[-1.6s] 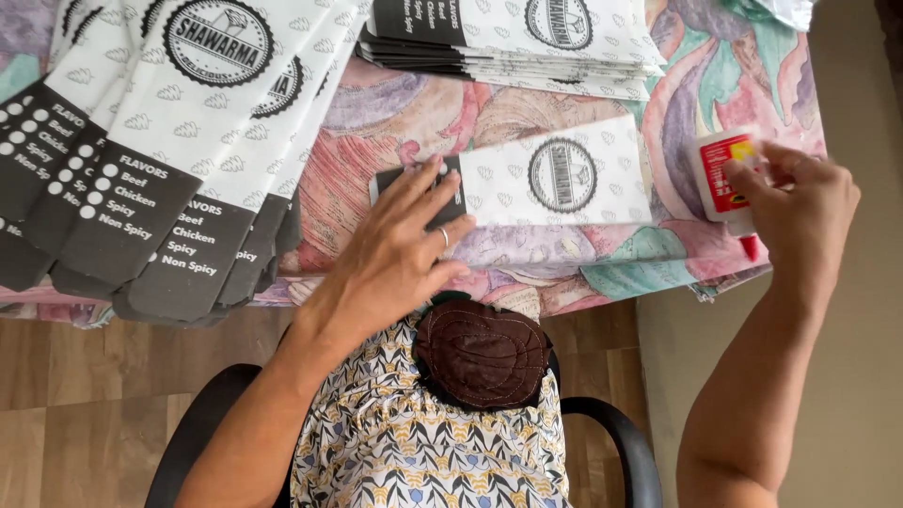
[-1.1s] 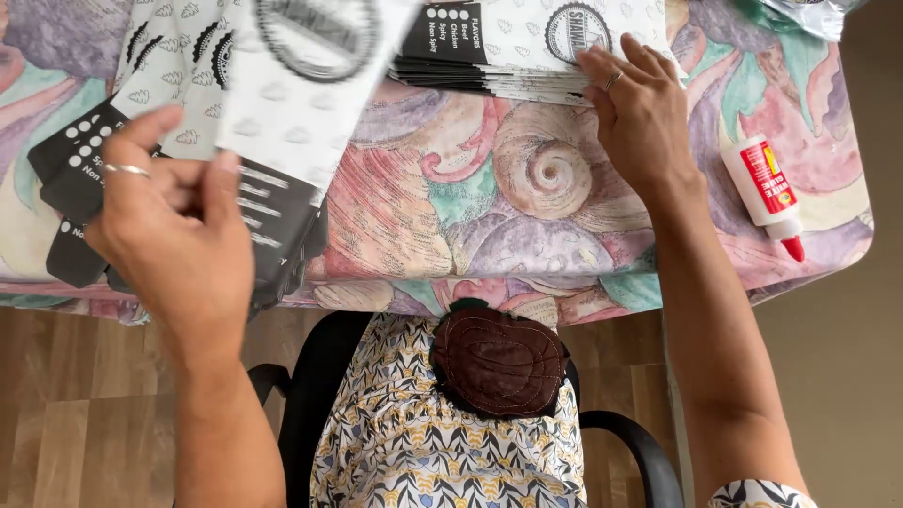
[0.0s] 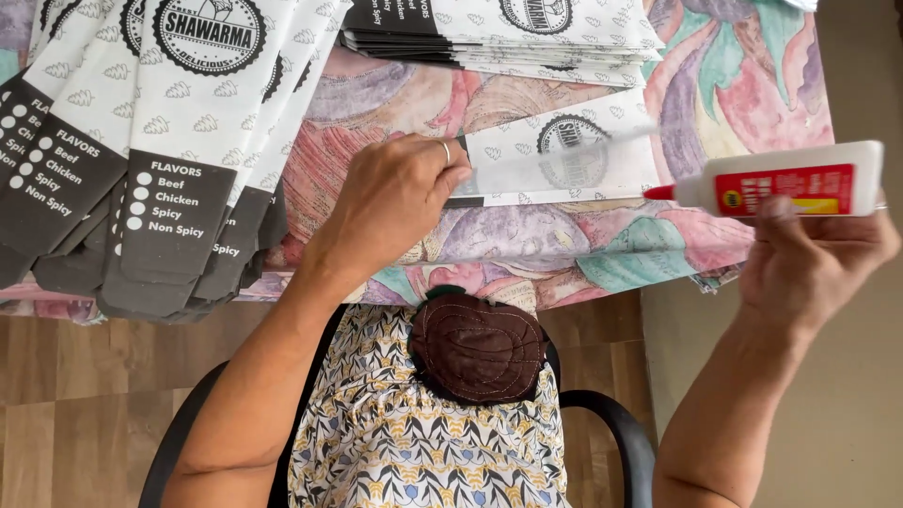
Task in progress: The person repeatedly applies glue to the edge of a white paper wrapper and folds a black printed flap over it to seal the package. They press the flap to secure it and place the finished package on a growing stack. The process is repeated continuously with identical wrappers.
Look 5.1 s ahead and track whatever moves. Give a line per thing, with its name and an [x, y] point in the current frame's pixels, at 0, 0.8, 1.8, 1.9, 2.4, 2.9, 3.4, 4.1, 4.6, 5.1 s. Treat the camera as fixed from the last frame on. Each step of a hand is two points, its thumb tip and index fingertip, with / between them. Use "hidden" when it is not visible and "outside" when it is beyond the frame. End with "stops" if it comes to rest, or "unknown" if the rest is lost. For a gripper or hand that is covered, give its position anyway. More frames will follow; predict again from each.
white glue bottle with red cap: [783, 185] [770, 192] [582, 183] [563, 218] [715, 231] [721, 203] [727, 172] [813, 169] [693, 187] [710, 195]
black and white shawarma wrapper: [533, 155] [532, 160] [514, 143] [513, 167] [521, 168] [492, 195] [511, 77] [515, 42] stops
black and white shawarma wrapper: [195, 106] [195, 106] [195, 106] [195, 106] [195, 106] [195, 106] [195, 106] [527, 149] stops
left hand: [467, 173]/[465, 171] [465, 164]/[451, 162] [462, 172]/[456, 164] [476, 224]/[472, 186] [465, 253]/[474, 213] [389, 244]/[389, 198] [155, 135]/[123, 121] [462, 172]/[453, 171] [462, 141]/[448, 128] [461, 130]/[439, 134]
right hand: [765, 195]/[813, 184] [756, 199]/[795, 220] [595, 189]/[622, 151] [594, 220]/[581, 165] [737, 221]/[711, 204] [688, 81]/[686, 51] [598, 130]/[580, 129] [783, 177]/[825, 157] [670, 198]/[697, 198] [685, 199]/[713, 221]

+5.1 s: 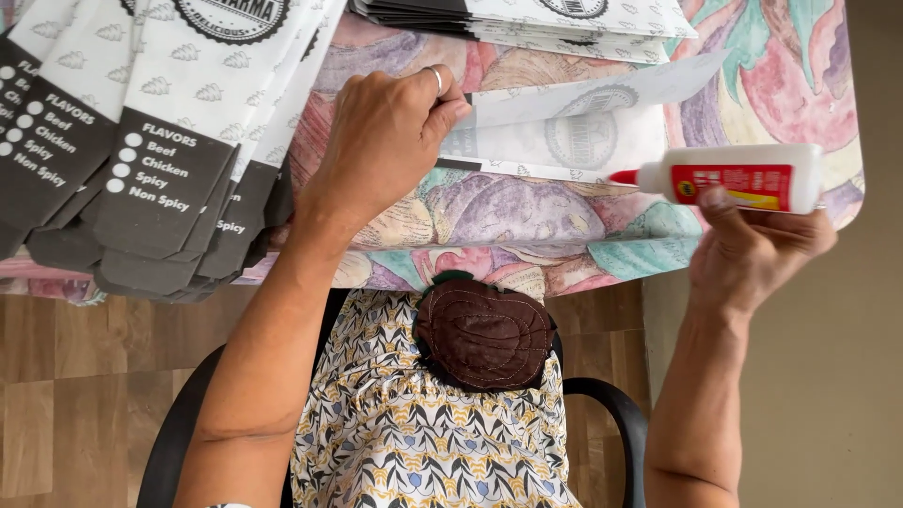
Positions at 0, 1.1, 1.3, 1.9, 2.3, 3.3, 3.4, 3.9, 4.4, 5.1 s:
white glue bottle with red cap: [729, 179] [549, 179] [570, 216] [740, 147] [757, 149] [822, 180] [793, 186] [763, 184] [648, 173] [568, 163]
black and white shawarma wrapper: [543, 130] [511, 138] [525, 140] [519, 194] outside [540, 0] stops
black and white shawarma wrapper: [200, 82] [200, 82] [200, 82] [200, 82] [277, 72] [534, 138] [535, 140] [542, 138] [535, 135] [539, 116]
left hand: [469, 108]/[445, 112] [470, 178]/[471, 146] [452, 200]/[462, 171] [454, 239]/[455, 217] [164, 115]/[126, 89] [456, 156]/[443, 164] [458, 139]/[444, 134] [453, 128]/[432, 128] [454, 119]/[436, 128] [453, 155]/[446, 153]
right hand: [700, 185]/[728, 208] [556, 190]/[567, 121] [580, 227]/[574, 171] [761, 131]/[772, 126] [572, 50]/outside [820, 181]/[876, 151] [766, 203]/[850, 212] [743, 187]/[781, 196] [633, 189]/[676, 193] [561, 176]/[569, 148]

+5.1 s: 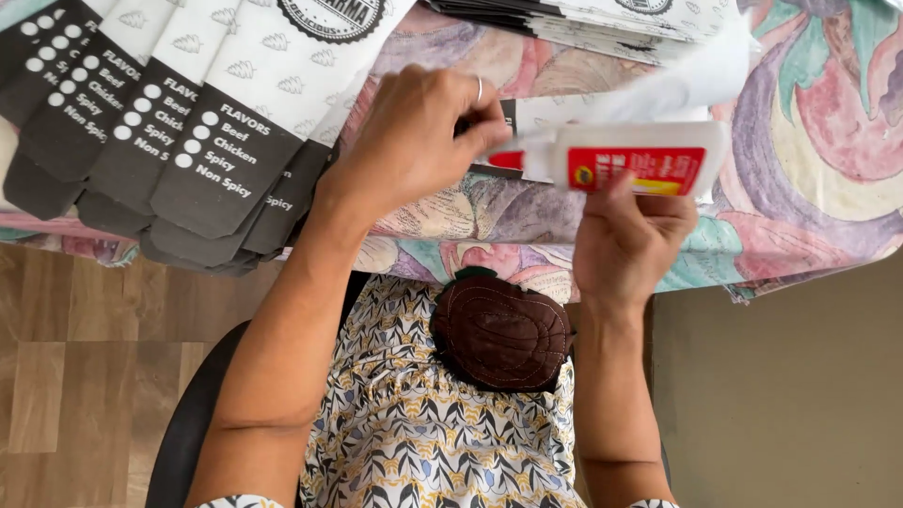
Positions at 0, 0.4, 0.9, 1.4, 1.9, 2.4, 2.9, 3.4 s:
white glue bottle with red cap: [626, 158] [654, 241] [784, 191] [792, 175] stops
black and white shawarma wrapper: [593, 110] [579, 143] [585, 137] [577, 131] [575, 131] [582, 134] [585, 141] [575, 135]
left hand: [506, 142]/[499, 139] [494, 204]/[505, 173] [500, 185]/[509, 157] [519, 171]/[508, 164] [519, 162]/[506, 166] [507, 222]/[528, 167] [470, 195]/[462, 173] [546, 248]/[547, 150]
right hand: [618, 170]/[630, 143] [664, 246]/[660, 216] [795, 177]/[780, 193] [673, 198]/[672, 187] [669, 182]/[672, 183] [564, 266]/[594, 153] [704, 194]/[728, 151] [653, 125]/[666, 74]

